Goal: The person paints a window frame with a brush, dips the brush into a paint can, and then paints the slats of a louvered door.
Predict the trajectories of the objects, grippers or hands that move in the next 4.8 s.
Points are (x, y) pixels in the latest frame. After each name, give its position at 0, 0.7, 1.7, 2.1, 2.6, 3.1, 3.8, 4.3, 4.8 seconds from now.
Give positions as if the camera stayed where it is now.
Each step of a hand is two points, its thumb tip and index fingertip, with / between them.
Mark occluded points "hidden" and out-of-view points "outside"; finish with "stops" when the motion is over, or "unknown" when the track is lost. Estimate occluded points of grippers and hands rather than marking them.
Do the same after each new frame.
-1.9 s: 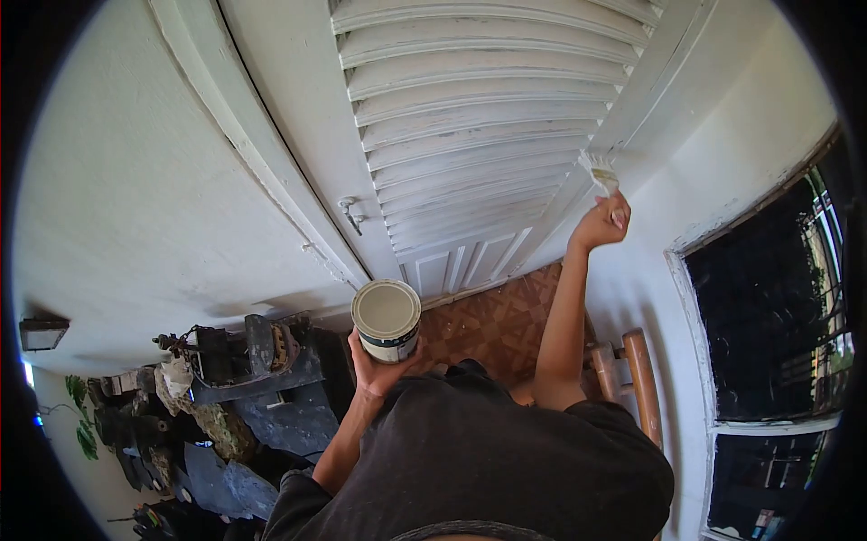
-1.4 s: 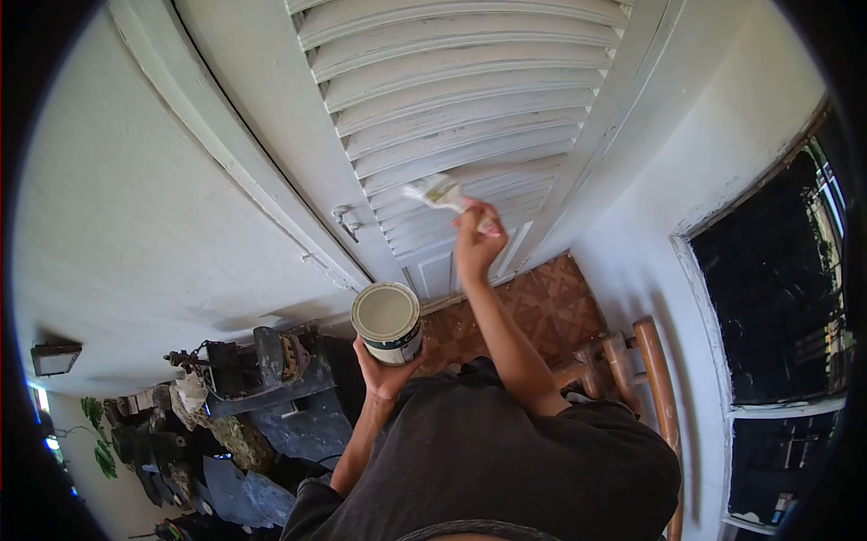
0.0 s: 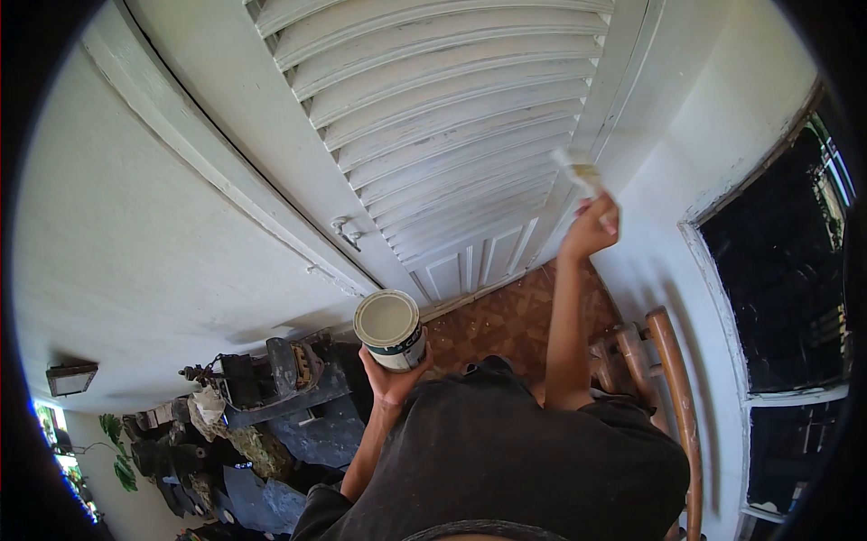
open paint can: (390, 329) (385, 332) (396, 331) (399, 327) (408, 323) (446, 326) (450, 341) stops
paintbrush with red-tipped handle: (589, 181) (550, 164) (597, 173) (505, 183) (574, 210) (488, 301) (438, 339) stops
left hand: (363, 341)/(402, 321) (363, 343)/(398, 323) (368, 341)/(408, 323) (377, 337)/(412, 318) (380, 330)/(417, 312) (401, 325)/(437, 314) (403, 336)/(443, 324) stops
right hand: (601, 195)/(593, 191) (568, 173)/(567, 170) (609, 190)/(603, 186) (528, 192)/(524, 188) (616, 219)/(601, 219) (519, 287)/(514, 281) (440, 342)/(446, 331) (441, 345)/(447, 334) (434, 342)/(440, 333)

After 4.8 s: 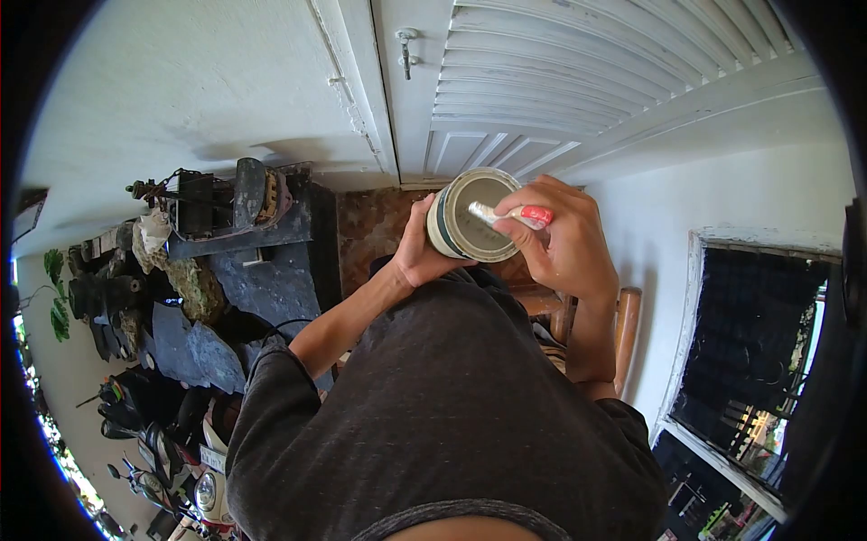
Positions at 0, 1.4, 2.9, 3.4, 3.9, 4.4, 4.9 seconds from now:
open paint can: (475, 216) (483, 205) (480, 199) (481, 202) (482, 200) (483, 191) (482, 188)
paintbrush with red-tipped handle: (504, 216) (575, 203) (564, 203) (541, 221) (571, 202) (574, 195) (569, 196)
left hand: (428, 191)/(474, 197) (435, 181)/(477, 189) (434, 178)/(478, 185) (435, 180)/(478, 187) (436, 177)/(480, 184) (436, 172)/(482, 177) (438, 169)/(484, 176)
right hand: (500, 219)/(511, 211) (634, 209)/(611, 204) (619, 211)/(599, 207) (597, 217)/(574, 217) (621, 206)/(605, 204) stops

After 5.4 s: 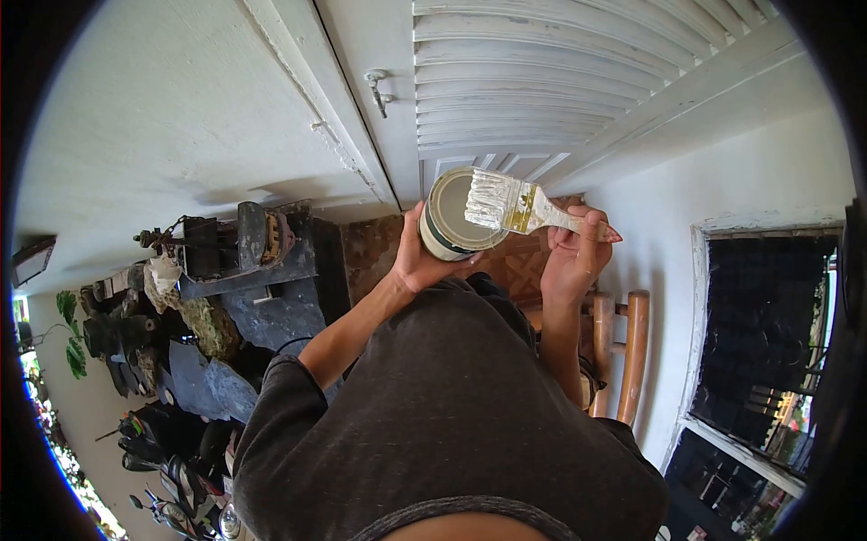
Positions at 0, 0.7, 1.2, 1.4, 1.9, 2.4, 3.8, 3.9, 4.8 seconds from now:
open paint can: (465, 214) (460, 206) (451, 202) (441, 201) (435, 206) (422, 206) (390, 223) stops
paintbrush with red-tipped handle: (538, 211) (536, 195) (577, 126) (552, 116) (588, 120) (495, 109) (615, 125) (539, 118) (552, 117)
left hand: (419, 201)/(465, 201) (414, 194)/(458, 192) (407, 192)/(453, 191) (398, 193)/(444, 189) (400, 202)/(444, 195) (390, 205)/(436, 199) (361, 230)/(414, 218) stops
right hand: (597, 215)/(575, 212) (585, 194)/(571, 195) (599, 154)/(594, 153) (569, 141)/(565, 143) (608, 142)/(603, 143) (524, 130)/(521, 131) (626, 148)/(619, 149) (567, 140)/(559, 142) (561, 136)/(556, 139)

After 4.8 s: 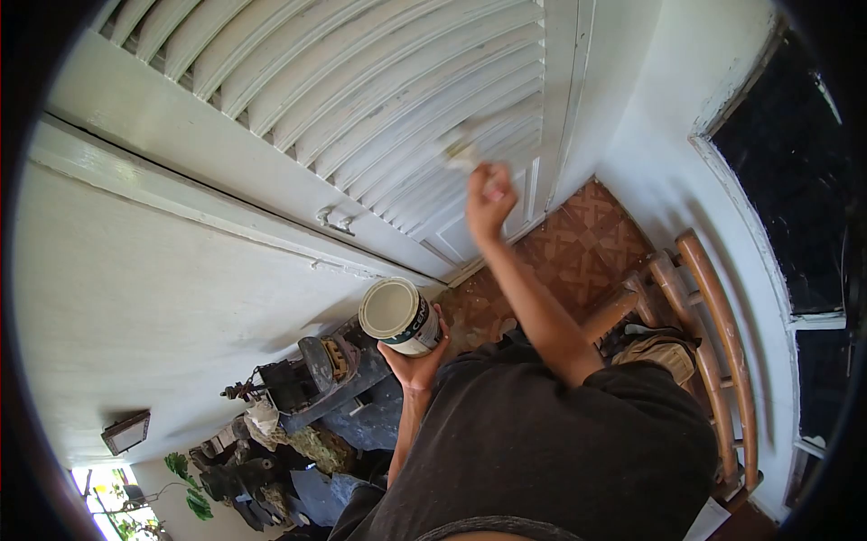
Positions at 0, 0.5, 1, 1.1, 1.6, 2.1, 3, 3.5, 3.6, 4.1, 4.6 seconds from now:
open paint can: (400, 315) (401, 316) (399, 312) (399, 310) (399, 312) (396, 312) (386, 331) (387, 328) (389, 324) (392, 320) (395, 320)
paintbrush with red-tipped handle: (463, 157) (534, 107) (485, 150) (464, 176) (575, 94) (407, 209) (380, 238) (501, 152) (488, 160) (427, 188) (487, 154)
left hand: (379, 332)/(414, 303) (378, 331)/(414, 303) (376, 328)/(413, 300) (378, 327)/(414, 298) (380, 326)/(409, 297) (376, 330)/(408, 299) (366, 349)/(398, 315) (371, 344)/(400, 312) (372, 342)/(402, 311) (373, 337)/(405, 307) (373, 334)/(409, 306)
right hand: (480, 166)/(480, 171) (557, 115)/(552, 118) (514, 153)/(510, 163) (497, 168)/(495, 178) (594, 104)/(591, 111) (426, 214)/(428, 218) (398, 233)/(398, 236) (522, 164)/(521, 165) (508, 171)/(508, 171) (453, 189)/(452, 191) (501, 163)/(499, 166)

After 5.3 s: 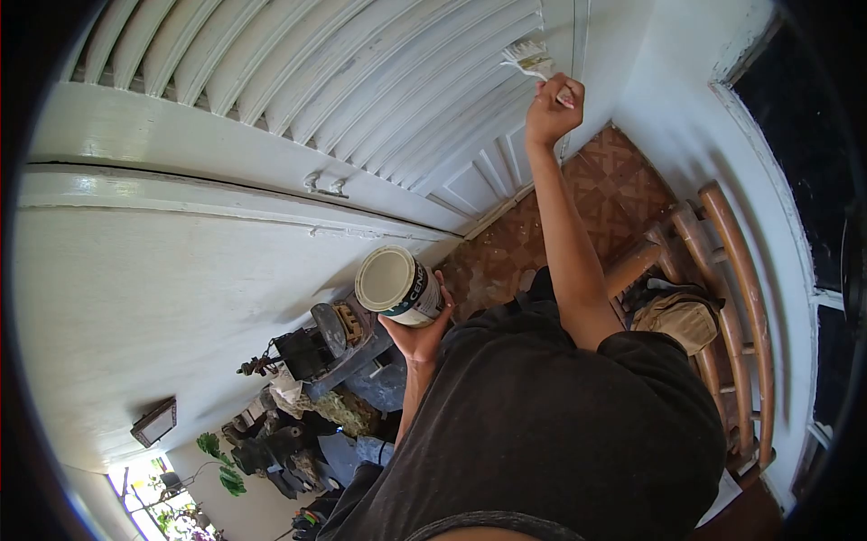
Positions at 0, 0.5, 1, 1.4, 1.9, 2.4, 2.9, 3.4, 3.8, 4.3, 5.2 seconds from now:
open paint can: (398, 287) (401, 278) (397, 281) (406, 269) (407, 268) (412, 265) (412, 262) (428, 243) (417, 257) (415, 272) (415, 267)
paintbrush with red-tipped handle: (538, 69) (420, 159) (524, 71) (449, 135) (497, 93) (552, 54) (542, 58) (519, 80) (536, 56) (573, 51) (580, 42)
left hand: (377, 301)/(413, 269) (379, 295)/(417, 262) (371, 297)/(412, 264) (379, 282)/(419, 251) (381, 281)/(422, 251) (386, 276)/(426, 247) (386, 273)/(427, 245) (401, 255)/(445, 229) (392, 272)/(433, 244) (393, 284)/(429, 256) (392, 280)/(432, 253)
right hand: (548, 77)/(544, 83) (443, 145)/(442, 154) (540, 82)/(537, 87) (472, 131)/(470, 137) (513, 98)/(511, 104) (579, 54)/(574, 61) (561, 60)/(556, 66) (552, 62)/(551, 74) (567, 42)/(565, 49) (584, 51)/(582, 61) (607, 45)/(601, 50)

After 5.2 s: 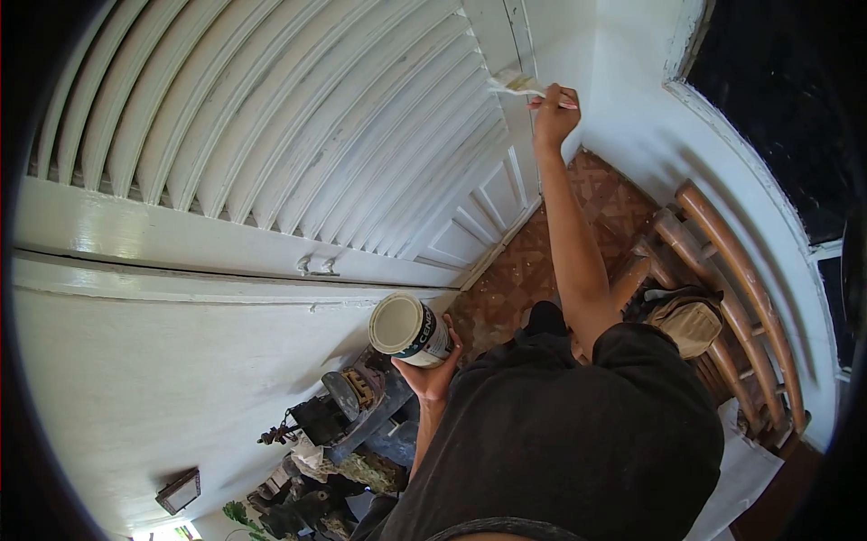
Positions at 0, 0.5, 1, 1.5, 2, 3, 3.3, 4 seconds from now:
open paint can: (409, 330) (406, 333) (402, 342) (397, 361) (400, 367) (394, 382) (391, 380) (397, 375)
paintbrush with red-tipped handle: (524, 88) (428, 198) (467, 149) (476, 150) (367, 269) (404, 203) (460, 145) (444, 160)
left hand: (389, 344)/(423, 314) (387, 351)/(421, 318) (385, 361)/(413, 326) (382, 380)/(407, 343) (387, 385)/(405, 351) (382, 402)/(399, 367) (380, 399)/(394, 365) (384, 395)/(402, 360)
right hand: (549, 85)/(546, 91) (456, 182)/(455, 189) (487, 152)/(486, 162) (498, 157)/(494, 161) (387, 259)/(388, 263) (427, 186)/(428, 190) (478, 147)/(477, 152) (471, 150)/(472, 154)

